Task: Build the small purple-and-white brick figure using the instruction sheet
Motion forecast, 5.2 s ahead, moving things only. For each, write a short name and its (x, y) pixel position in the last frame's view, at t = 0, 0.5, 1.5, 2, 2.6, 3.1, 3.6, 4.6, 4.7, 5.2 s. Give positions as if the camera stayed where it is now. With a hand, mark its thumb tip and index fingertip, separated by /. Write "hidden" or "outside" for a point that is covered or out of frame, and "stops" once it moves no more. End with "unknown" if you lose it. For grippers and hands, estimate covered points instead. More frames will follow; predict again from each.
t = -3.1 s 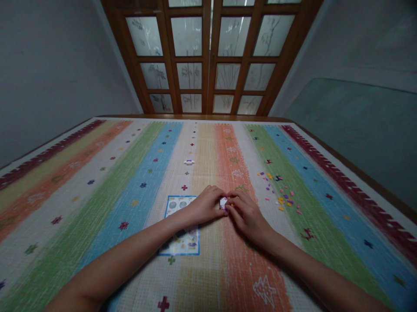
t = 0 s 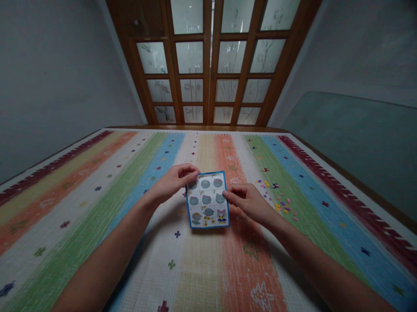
blue-bordered instruction sheet: (207, 200) (209, 202) (208, 204) (209, 203) (209, 206) (208, 203) (209, 206) (203, 188) (203, 189) (203, 193)
left hand: (202, 177)/(200, 178) (200, 182)/(193, 190) (200, 182)/(195, 190) (199, 183)/(195, 190) (198, 183)/(192, 191) (199, 182)/(193, 191) (199, 182)/(192, 190) (193, 172)/(189, 180) (194, 173)/(188, 181) (193, 174)/(187, 184)
right hand: (221, 194)/(224, 205) (227, 193)/(235, 207) (230, 197)/(238, 212) (230, 197)/(240, 212) (231, 198)/(240, 214) (230, 198)/(241, 214) (230, 198)/(240, 214) (287, 191)/(284, 194) (285, 193)/(282, 195) (282, 196)/(276, 198)

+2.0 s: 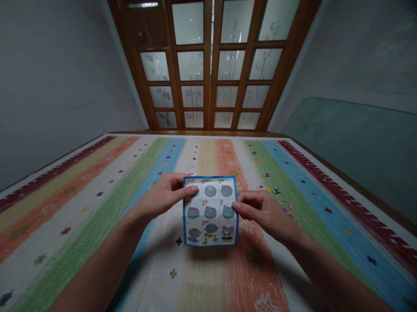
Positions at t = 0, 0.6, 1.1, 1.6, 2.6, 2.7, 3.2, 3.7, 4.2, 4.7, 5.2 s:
blue-bordered instruction sheet: (210, 211) (210, 215) (210, 212) (210, 215) (204, 197) (204, 197) (204, 201) (203, 202) (204, 205) stops
left hand: (201, 191)/(196, 198) (200, 191)/(193, 198) (201, 190)/(194, 198) (200, 190)/(194, 198) (194, 180)/(190, 187) (195, 181)/(190, 189) (195, 182)/(189, 191) (193, 183)/(189, 191) (193, 184)/(190, 193) stops
right hand: (231, 205)/(241, 220) (232, 206)/(242, 222) (231, 206)/(242, 222) (231, 206)/(242, 222) (289, 198)/(286, 200) (287, 199)/(284, 202) (283, 202)/(277, 204) (284, 201)/(281, 206) (237, 249)/(233, 256) (232, 253)/(231, 257) (232, 253)/(228, 257)

